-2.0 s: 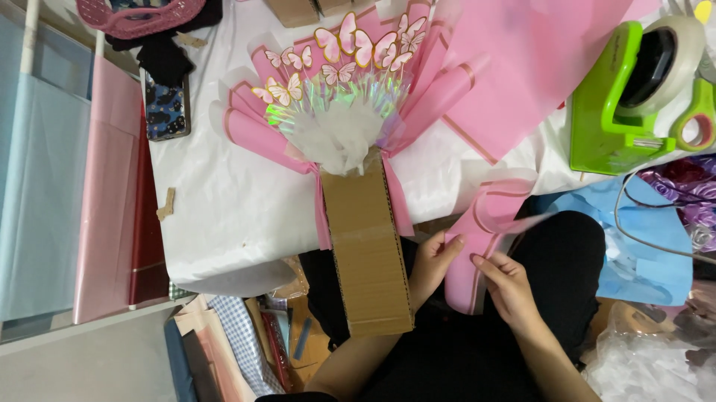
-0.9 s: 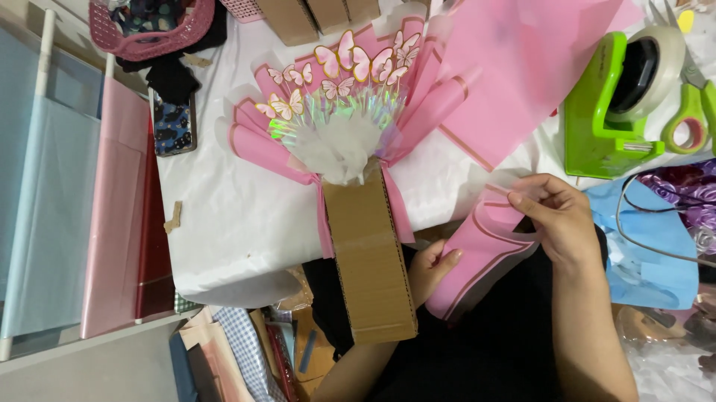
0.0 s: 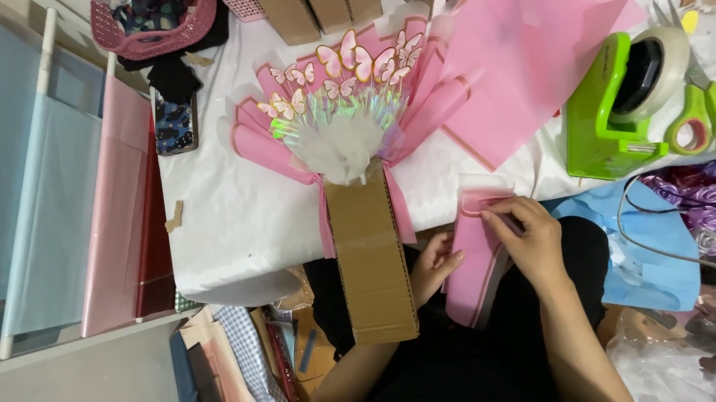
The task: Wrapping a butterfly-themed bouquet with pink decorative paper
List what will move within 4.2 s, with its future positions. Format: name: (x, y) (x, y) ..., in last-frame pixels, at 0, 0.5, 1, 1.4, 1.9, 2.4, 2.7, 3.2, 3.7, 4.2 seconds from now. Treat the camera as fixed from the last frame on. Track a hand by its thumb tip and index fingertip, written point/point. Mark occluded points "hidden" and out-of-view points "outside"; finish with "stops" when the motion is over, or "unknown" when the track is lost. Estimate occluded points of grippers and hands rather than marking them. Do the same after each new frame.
small pink wrapping sheet with gold trim: (475, 248) (476, 250) (475, 255) (472, 254) (482, 257) (482, 245) (517, 259) (502, 241) (534, 262) (485, 257)
left hand: (467, 255)/(462, 238) (473, 254)/(472, 242) (450, 239)/(456, 234) (453, 246)/(457, 240) (461, 252)/(465, 253) (468, 246)/(465, 227) (468, 247)/(469, 235) (469, 255)/(455, 268) (460, 250)/(462, 252) (463, 251)/(481, 243)
right hand: (482, 214)/(486, 212) (486, 216)/(491, 213) (497, 233)/(519, 207) (526, 201)/(523, 181) (509, 191)/(500, 178) (504, 267)/(508, 254) (569, 258)/(577, 254) (545, 286)/(560, 285) (612, 250)/(624, 253) (482, 281)/(469, 261)

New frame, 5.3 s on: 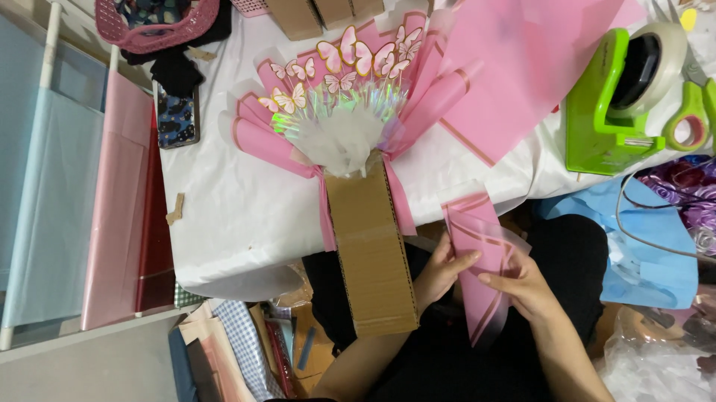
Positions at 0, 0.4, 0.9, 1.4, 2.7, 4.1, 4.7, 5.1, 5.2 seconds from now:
small pink wrapping sheet with gold trim: (481, 252) (481, 252) (477, 254) (474, 247) (503, 263) (481, 253) stops
left hand: (483, 252)/(471, 216) (485, 255)/(476, 222) (474, 238)/(472, 222) (475, 243)/(470, 223) (489, 262)/(493, 250) (470, 249)/(472, 251) (459, 238)/(469, 238) (466, 244)/(462, 238) (462, 242)/(457, 235)
right hand: (478, 275)/(479, 242) (480, 265)/(478, 240) (483, 273)/(480, 249) (483, 250)/(473, 243) (519, 220)/(508, 211) (535, 224)/(545, 176) (504, 229)/(509, 226) (507, 224)/(514, 222) (508, 224)/(514, 221)

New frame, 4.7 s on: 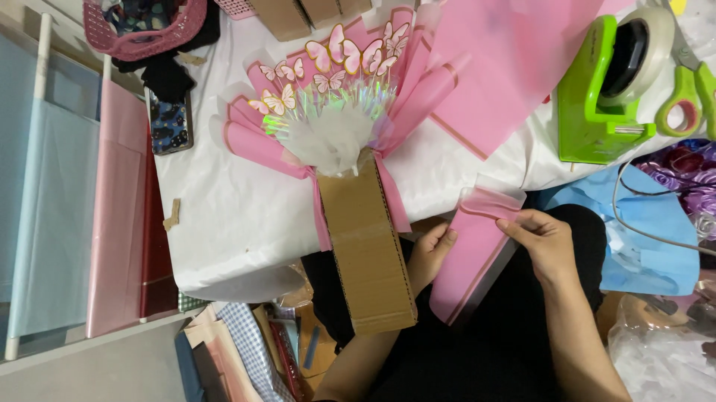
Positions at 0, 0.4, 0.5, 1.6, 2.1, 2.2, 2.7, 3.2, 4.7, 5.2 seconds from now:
small pink wrapping sheet with gold trim: (475, 249) (477, 243) (476, 244) (484, 244) (479, 237) (488, 232) (500, 235) (516, 237) (476, 221) (484, 233)
butterfly bouquet on cardboard base: (338, 148) (338, 148) (338, 148) (338, 148) (338, 148) (338, 148) (338, 148) (338, 148) (384, 189) (388, 207)
left hand: (456, 231)/(466, 231) (463, 238)/(458, 232) (459, 235)/(454, 229) (465, 259)/(459, 244) (452, 238)/(451, 238) (457, 239)/(455, 238) (471, 246)/(467, 240) (479, 248)/(477, 244) (398, 281)/(353, 262) (379, 265)/(339, 248)
right hand: (500, 221)/(505, 217) (503, 216)/(510, 213) (504, 216)/(510, 213) (512, 214)/(520, 209) (502, 232)/(520, 209) (480, 248)/(498, 223) (489, 251)/(497, 252) (491, 268)/(502, 238) (439, 247)/(436, 225) (439, 244)/(442, 228)

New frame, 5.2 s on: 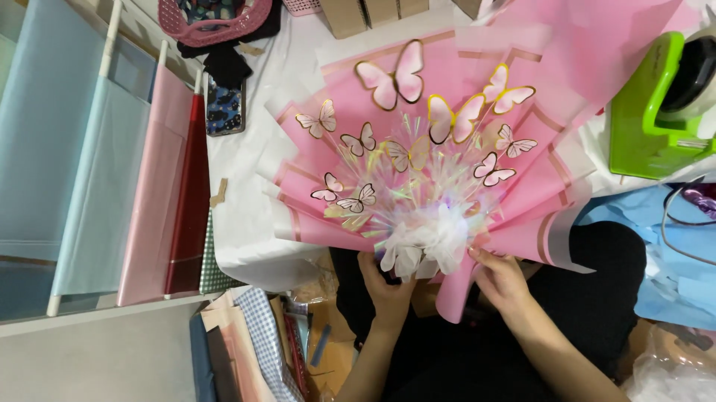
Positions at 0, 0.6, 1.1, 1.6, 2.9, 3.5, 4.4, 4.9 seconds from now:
small pink wrapping sheet with gold trim: (517, 240) (537, 260) (522, 251) (522, 255) (502, 185) (569, 243) (576, 279) (570, 241)
butterfly bouquet on cardboard base: (423, 207) (423, 207) (414, 224) (414, 224) (392, 155) (387, 146) stops
left hand: (411, 261)/(373, 241) (483, 283)/(470, 264) (466, 269)/(468, 265) (462, 269)/(463, 266) (442, 198)/(441, 181) (524, 296)/(505, 245) (510, 264)/(535, 263) (520, 248)/(524, 241)
right hand: (470, 247)/(473, 232) (481, 281)/(478, 260) (482, 270)/(498, 244) (476, 269)/(490, 244) (465, 203)/(461, 199) (524, 269)/(537, 242) (547, 279)/(562, 257) (548, 268)/(565, 246)

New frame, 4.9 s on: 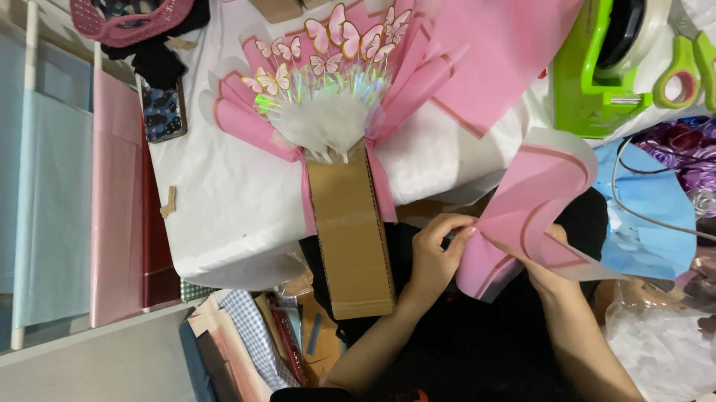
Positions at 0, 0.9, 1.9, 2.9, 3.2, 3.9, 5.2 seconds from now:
small pink wrapping sheet with gold trim: (526, 212) (532, 207) (524, 200) (522, 205) (515, 202) (512, 207) (501, 187)
left hand: (472, 228)/(475, 221) (480, 222)/(475, 208) (484, 237)/(476, 215) (469, 215)/(469, 206) (464, 218)/(465, 208) (453, 213)/(462, 206) (464, 215)/(458, 207)
right hand: (512, 239)/(527, 215) (487, 230)/(510, 201) (484, 232)/(491, 209) (537, 259)/(541, 212) (508, 234)/(492, 208) (522, 235)/(506, 221) (479, 224)/(488, 224)

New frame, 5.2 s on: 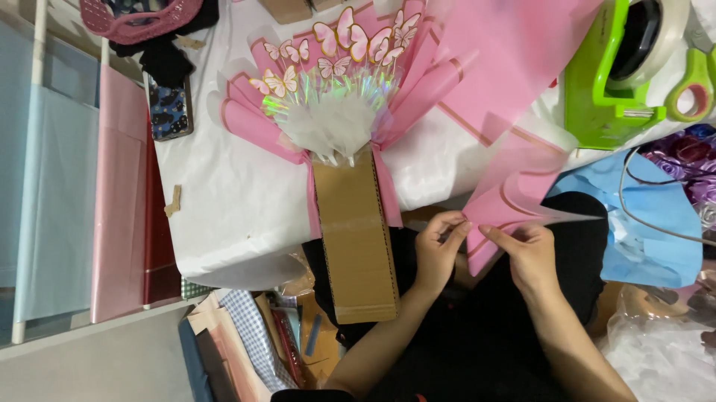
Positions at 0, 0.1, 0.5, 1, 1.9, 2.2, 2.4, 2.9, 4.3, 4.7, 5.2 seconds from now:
small pink wrapping sheet with gold trim: (510, 195) (501, 188) (495, 193) (513, 189) (508, 183) (505, 184) (522, 184) (561, 204) (498, 212) (493, 220) (488, 215)
butterfly bouquet on cardboard base: (338, 140) (338, 140) (338, 140) (338, 140) (338, 140) (338, 140) (338, 140) (338, 140) (393, 191) stops
left hand: (471, 223)/(465, 215) (468, 222)/(462, 213) (468, 216)/(463, 209) (471, 214)/(468, 209) (467, 213)/(466, 212) (464, 216)/(462, 218) (477, 221)/(472, 225) (458, 257)/(442, 225) (432, 273)/(351, 232) (430, 256)/(355, 229) (420, 244)/(353, 224)
right hand: (486, 231)/(495, 232) (480, 223)/(489, 210) (479, 215)/(486, 202) (475, 216)/(482, 204) (543, 206)/(541, 204) (509, 222)/(536, 200) (487, 229)/(500, 208) (497, 223)/(498, 221) (443, 247)/(447, 225) (434, 246)/(442, 225) (447, 240)/(458, 215)

